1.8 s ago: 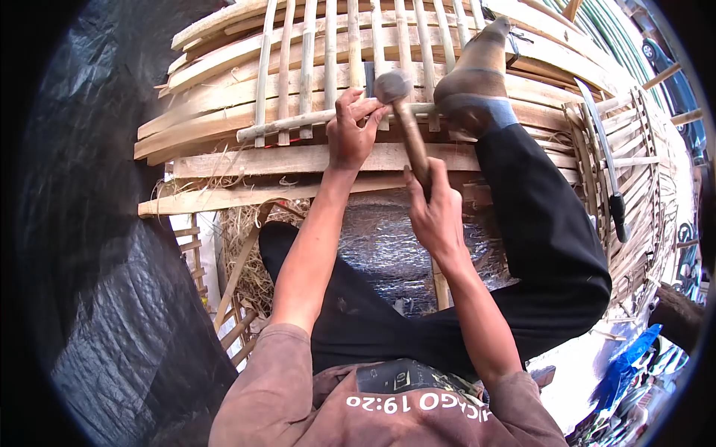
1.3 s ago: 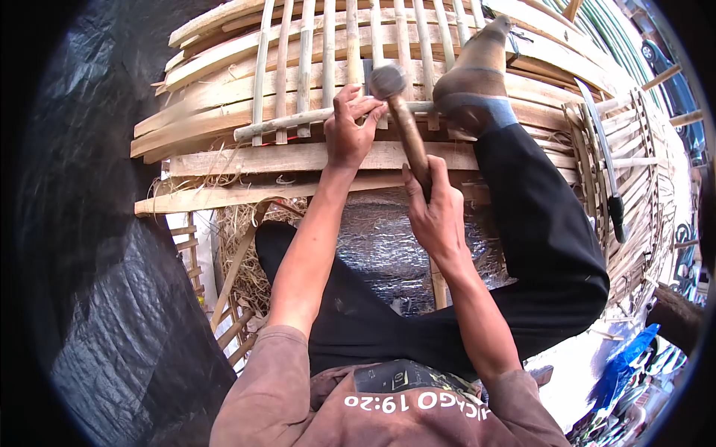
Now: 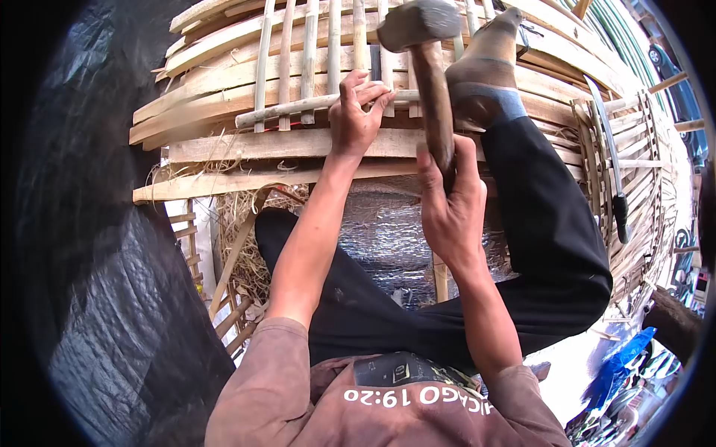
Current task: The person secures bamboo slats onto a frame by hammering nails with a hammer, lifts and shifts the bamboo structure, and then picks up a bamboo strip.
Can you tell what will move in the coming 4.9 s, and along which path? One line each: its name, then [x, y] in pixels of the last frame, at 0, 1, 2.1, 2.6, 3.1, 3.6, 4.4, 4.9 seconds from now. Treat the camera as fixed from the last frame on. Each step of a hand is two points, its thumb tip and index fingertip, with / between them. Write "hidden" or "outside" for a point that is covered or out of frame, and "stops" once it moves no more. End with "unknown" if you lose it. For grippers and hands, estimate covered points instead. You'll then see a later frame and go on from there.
wooden-handled hammer: [432, 87] [438, 95] [435, 102] [406, 118] [422, 105] [444, 68] [414, 100] [442, 102]
slatted bamboo panel: [366, 34] [365, 36] [358, 38] stops
left hand: [391, 92]/[363, 72] [392, 93]/[363, 74] [387, 97]/[371, 77] [329, 72]/[320, 46] [318, 67]/[311, 40] [318, 71]/[308, 44] unknown
right hand: [420, 154]/[436, 147] [429, 153]/[445, 150] [428, 161]/[441, 152] [409, 164]/[421, 156] [424, 153]/[435, 151] [440, 131]/[447, 136] [419, 152]/[433, 150] [438, 152]/[448, 161]

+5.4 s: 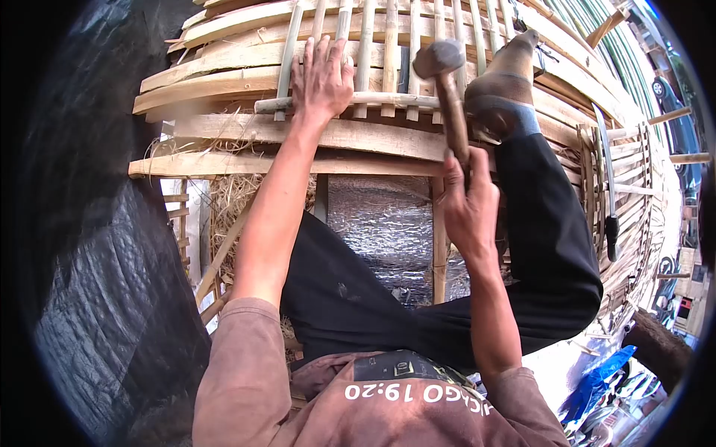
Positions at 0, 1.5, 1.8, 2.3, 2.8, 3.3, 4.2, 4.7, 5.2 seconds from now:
wooden-handled hammer: [450, 106] [475, 99] [441, 121] [461, 112] [441, 122] [464, 150] [431, 245] [427, 245] [414, 243]
slatted bamboo panel: [389, 34] [387, 40] [388, 38] [388, 39] [387, 37] [394, 11] [420, 5] [426, 4] outside
left hand: [345, 63]/[339, 36] [345, 67]/[345, 39] [345, 66]/[345, 40] [339, 52]/[334, 24] [341, 59]/[337, 41] [354, 95]/[344, 70] [349, 103]/[345, 73] [364, 91]/[359, 64] outside
right hand: [449, 158]/[457, 155] [469, 150]/[474, 156] [442, 164]/[450, 162] [456, 155]/[463, 159] [441, 168]/[450, 166] [459, 183]/[459, 187] [425, 285]/[418, 283] [421, 283]/[416, 284] [411, 283]/[409, 280]

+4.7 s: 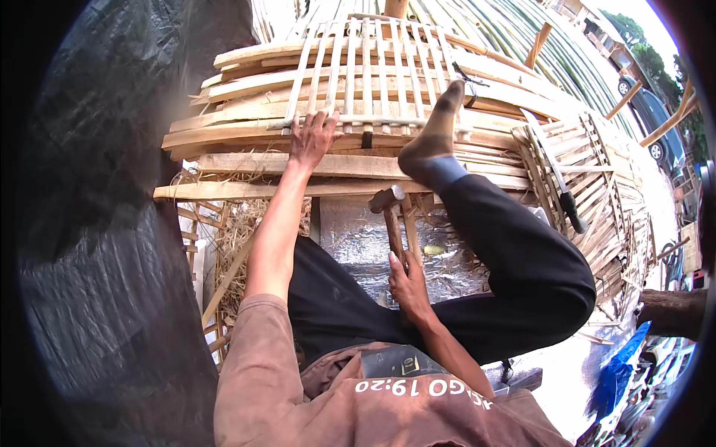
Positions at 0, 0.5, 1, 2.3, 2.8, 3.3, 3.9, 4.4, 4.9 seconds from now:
slatted bamboo panel: [374, 67] [384, 44] [398, 49] [428, 30] [396, 54] [409, 30] outside outside outside
left hand: [340, 132]/[335, 114] [347, 52]/[336, 39] [349, 66]/[339, 49] [363, 22]/[353, 11] [345, 99]/[335, 77] [353, 31]/[342, 18] outside outside [189, 2]/[184, 16]
right hand: [392, 256]/[391, 263] [385, 258]/[386, 263] [388, 253]/[387, 255] [393, 250]/[393, 251] stops

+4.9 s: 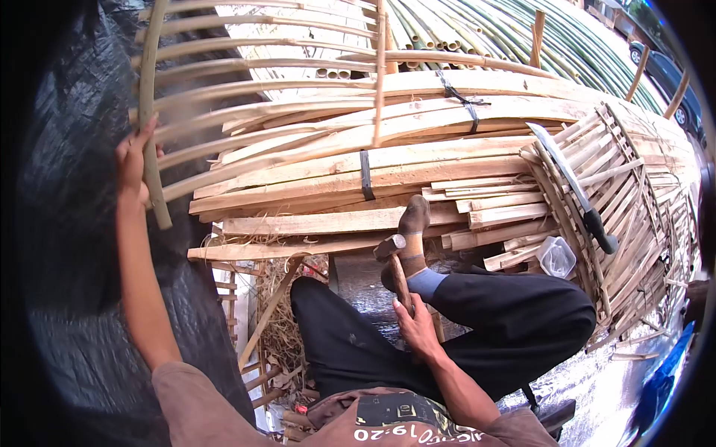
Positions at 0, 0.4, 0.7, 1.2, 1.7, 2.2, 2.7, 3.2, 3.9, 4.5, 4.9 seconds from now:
wooden-handled hammer: [397, 273] [392, 277] [402, 264] [446, 114] [444, 136] [416, 129] [418, 125] [420, 122] [424, 141] [421, 140] [419, 147]
slatted bamboo panel: [268, 73] [337, 133] [348, 159] [341, 157] [332, 174] [331, 185] [333, 184] [332, 189] [327, 197] [315, 191] [320, 192]
left hand: [153, 119]/[158, 126] [252, 183]/[258, 189] [272, 210]/[276, 215] [266, 214]/[268, 220] [268, 237]/[270, 242] [270, 249]/[267, 255] [276, 250]/[277, 256] [277, 251]/[276, 256] [260, 263]/[248, 258] [351, 167]/[347, 156] [355, 155]/[352, 148]
right hand: [396, 302]/[401, 302] [392, 305]/[399, 301] [399, 297]/[404, 293] [443, 127]/[446, 134] [444, 153]/[450, 157] [418, 145]/[431, 146] [420, 137]/[430, 141] [419, 135]/[432, 140] [422, 156]/[433, 162] [422, 159]/[428, 165] [419, 166]/[424, 172]

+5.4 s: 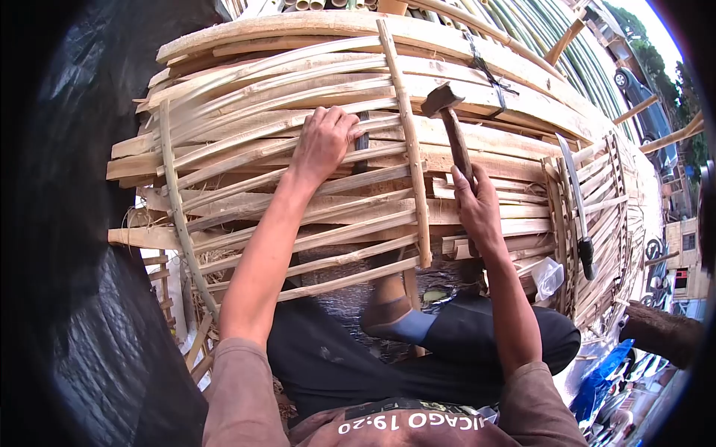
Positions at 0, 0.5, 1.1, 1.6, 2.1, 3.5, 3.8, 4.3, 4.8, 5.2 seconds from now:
wooden-handled hammer: [456, 143] [436, 138] [445, 124] [450, 116] [445, 132] [436, 124] [431, 139] [480, 192] [499, 232] [512, 233]
slatted bamboo panel: [293, 165] [294, 164] [293, 165] [294, 166] [291, 174] [290, 183] [292, 181] [290, 173] [302, 173] [192, 256]
left hand: [358, 131]/[356, 120] [361, 128]/[357, 117] [359, 127]/[357, 118] [358, 129]/[357, 115] [362, 129]/[354, 117] [361, 130]/[354, 120] [360, 126]/[353, 119] [374, 146]/[361, 120] [363, 120]/[352, 105] [141, 141]/[133, 102]
right hand: [454, 171]/[456, 173] [438, 168]/[446, 163] [447, 155]/[453, 156] [451, 153]/[458, 152] [443, 166]/[449, 163] [433, 157]/[439, 161] [429, 166]/[438, 166] [474, 228]/[474, 232] [490, 261]/[488, 259] [497, 265]/[492, 272]

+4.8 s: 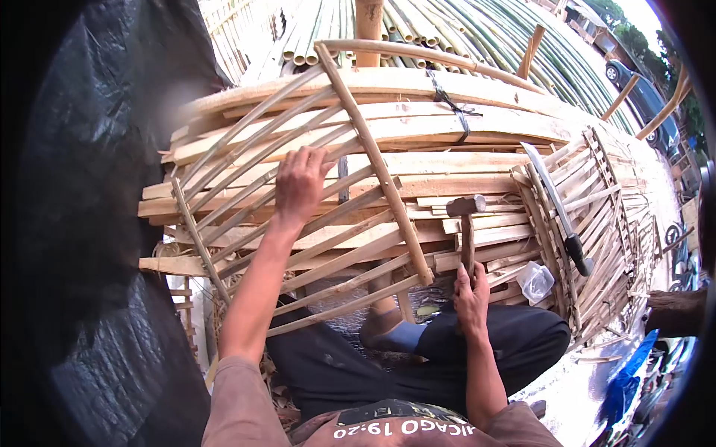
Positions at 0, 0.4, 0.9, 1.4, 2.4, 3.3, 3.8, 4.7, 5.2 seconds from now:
wooden-handled hammer: [467, 240] [475, 238] [452, 241] [443, 245] [454, 247] [439, 251] [440, 251] [472, 248] [470, 251]
slatted bamboo panel: [293, 207] [213, 246] [110, 309] [92, 265] [236, 241] [283, 268] [273, 260] [334, 143] [343, 115]
left hand: [334, 163]/[325, 153] [186, 180]/[180, 159] [53, 225]/[59, 192] unknown
right hand: [460, 267]/[461, 266] [465, 269]/[463, 276] [446, 273]/[445, 277] [439, 280]/[437, 276] [434, 283]/[443, 271] [423, 285]/[430, 277] [422, 288]/[432, 272] [453, 280]/[463, 268] [452, 280]/[462, 269]

